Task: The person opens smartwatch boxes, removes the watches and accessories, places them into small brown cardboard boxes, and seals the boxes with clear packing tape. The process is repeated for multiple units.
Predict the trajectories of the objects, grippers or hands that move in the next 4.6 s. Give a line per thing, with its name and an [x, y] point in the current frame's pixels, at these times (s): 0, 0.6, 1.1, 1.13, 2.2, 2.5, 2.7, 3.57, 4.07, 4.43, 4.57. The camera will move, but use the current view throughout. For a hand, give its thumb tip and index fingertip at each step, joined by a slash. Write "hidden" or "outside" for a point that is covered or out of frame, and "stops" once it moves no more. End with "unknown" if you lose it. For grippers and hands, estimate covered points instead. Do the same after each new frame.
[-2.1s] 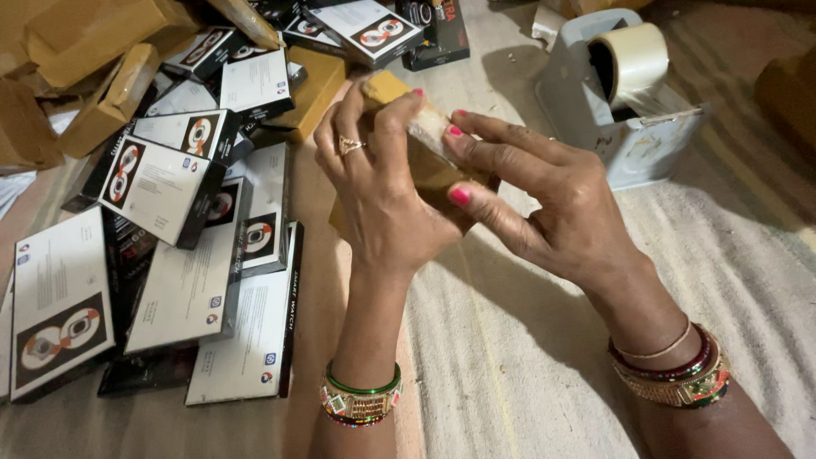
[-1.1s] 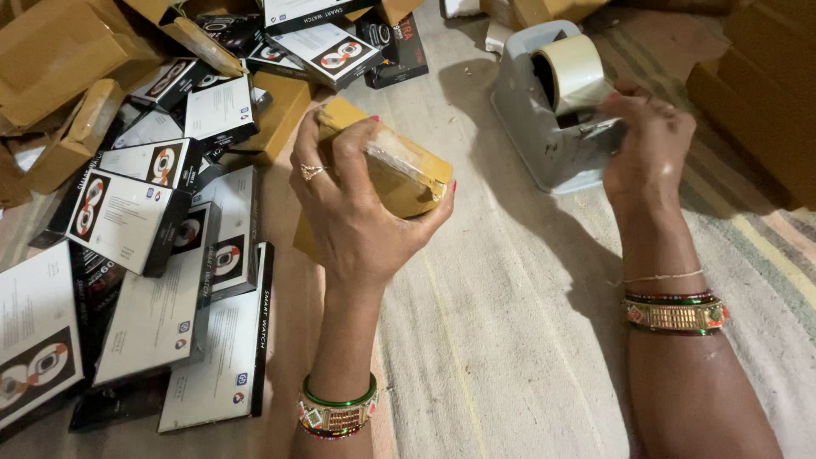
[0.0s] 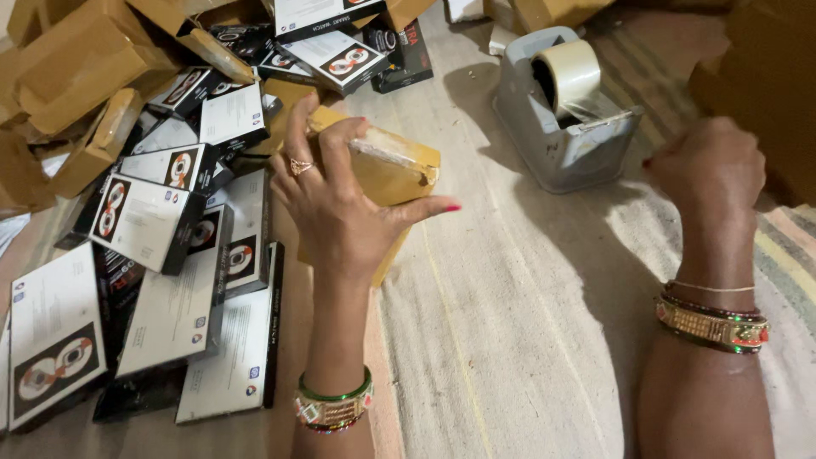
small brown cardboard box: [374, 179] [379, 192] [382, 195] [383, 195] [378, 200] [383, 183] [407, 211] [408, 214] [412, 194] [402, 190] [404, 192]
strip of clear tape: [543, 136] [433, 160] [435, 162] [436, 162] [419, 154] hidden hidden hidden hidden hidden hidden
left hand: [452, 202]/[358, 131] [440, 211]/[407, 139] [446, 208]/[419, 142] [446, 208]/[418, 141] [428, 204]/[374, 112] [406, 192]/[390, 150] [451, 247]/[429, 194] [380, 205]/[320, 191] [276, 164]/[280, 171] [407, 193]/[345, 183] [412, 199]/[345, 185]
right hand: [649, 159]/[667, 155] [468, 178]/[465, 170] [444, 176]/[490, 114] [445, 176]/[504, 106] [446, 176]/[440, 146] [487, 147]/[485, 112] [499, 147]/[486, 138] [446, 193]/[473, 148] [524, 115]/[513, 113] [436, 209]/[457, 153] [438, 215]/[459, 157]

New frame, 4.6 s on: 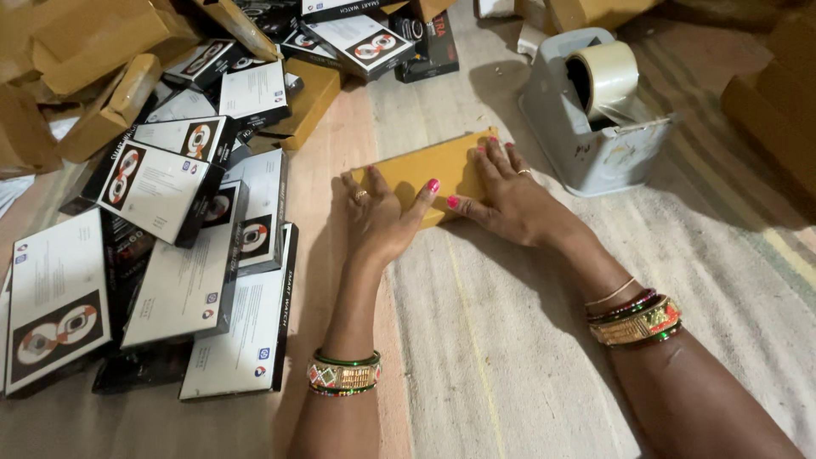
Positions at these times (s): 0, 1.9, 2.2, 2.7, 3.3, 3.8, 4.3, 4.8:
black and white smartwatch box: [360, 42] [360, 42] [360, 42] [360, 42] [430, 137] [498, 132] [468, 117] [442, 155]
left hand: [434, 185]/[365, 165] [352, 158]/[358, 164] [363, 163]/[364, 169] [367, 69]/[370, 88] [362, 160]/[367, 159] [414, 171]/[406, 143] [356, 144]/[331, 105] [342, 150]/[350, 156]
right hand: [459, 204]/[484, 147] outside [477, 205]/[472, 171] [480, 223]/[472, 182] [497, 135]/[504, 113] [646, 76]/[540, 88] [511, 136]/[511, 110] [481, 176]/[479, 146]

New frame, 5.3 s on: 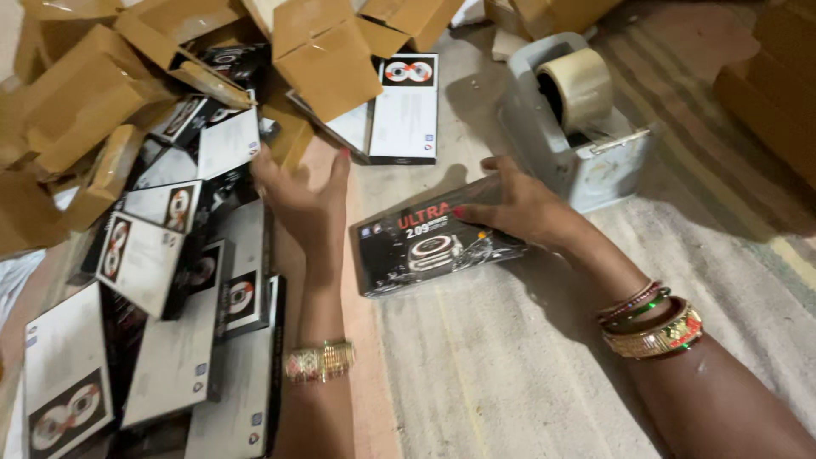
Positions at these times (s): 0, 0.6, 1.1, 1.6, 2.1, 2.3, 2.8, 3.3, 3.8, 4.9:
black and white smartwatch box: [440, 240] [453, 226] [572, 296] [591, 86] [463, 108] [428, 138] [462, 135] [440, 185] [407, 206] [413, 201]
brown cardboard box with flaps: [325, 61] [324, 31] [325, 120] [425, 197] [423, 202] [419, 218] [407, 225] [406, 212] [410, 209] [408, 204]
left hand: [345, 159]/[274, 154] [352, 40]/[267, 53] [245, 207]/[331, 177] [236, 230]/[263, 230] [451, 214]/[400, 179] [445, 224]/[402, 225] [387, 248]/[366, 237] [397, 266]/[313, 173] [373, 244]/[350, 223] [422, 241]/[388, 170]
right hand: [458, 214]/[489, 162] [464, 216]/[484, 167] [625, 170]/[602, 131] [705, 64]/[682, 34] [588, 91]/[605, 58] [542, 118]/[562, 78] [540, 103]/[562, 73] [497, 132]/[522, 98] [479, 170]/[488, 148] [496, 158]/[504, 111]

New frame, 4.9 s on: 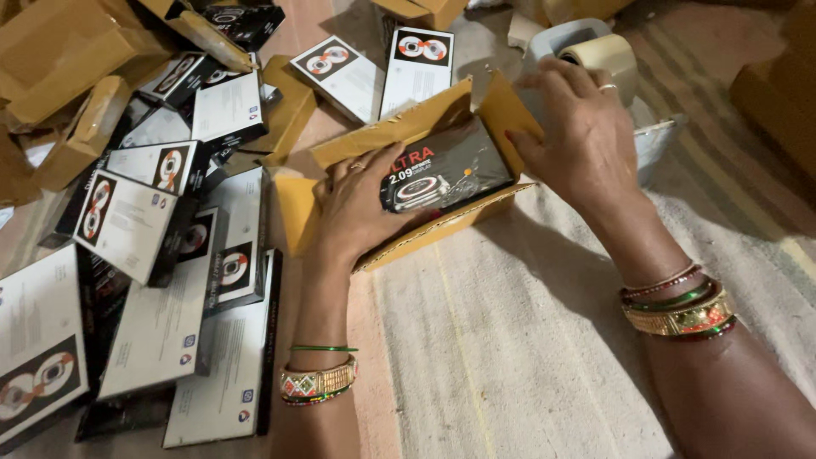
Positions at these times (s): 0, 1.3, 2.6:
black and white smartwatch box: [427, 175] [423, 189] [412, 182]
left hand: [432, 217]/[400, 142] [389, 210]/[353, 163] [375, 175]/[335, 115]
right hand: [515, 134]/[529, 84] [492, 153]/[502, 121] [484, 190]/[454, 138]

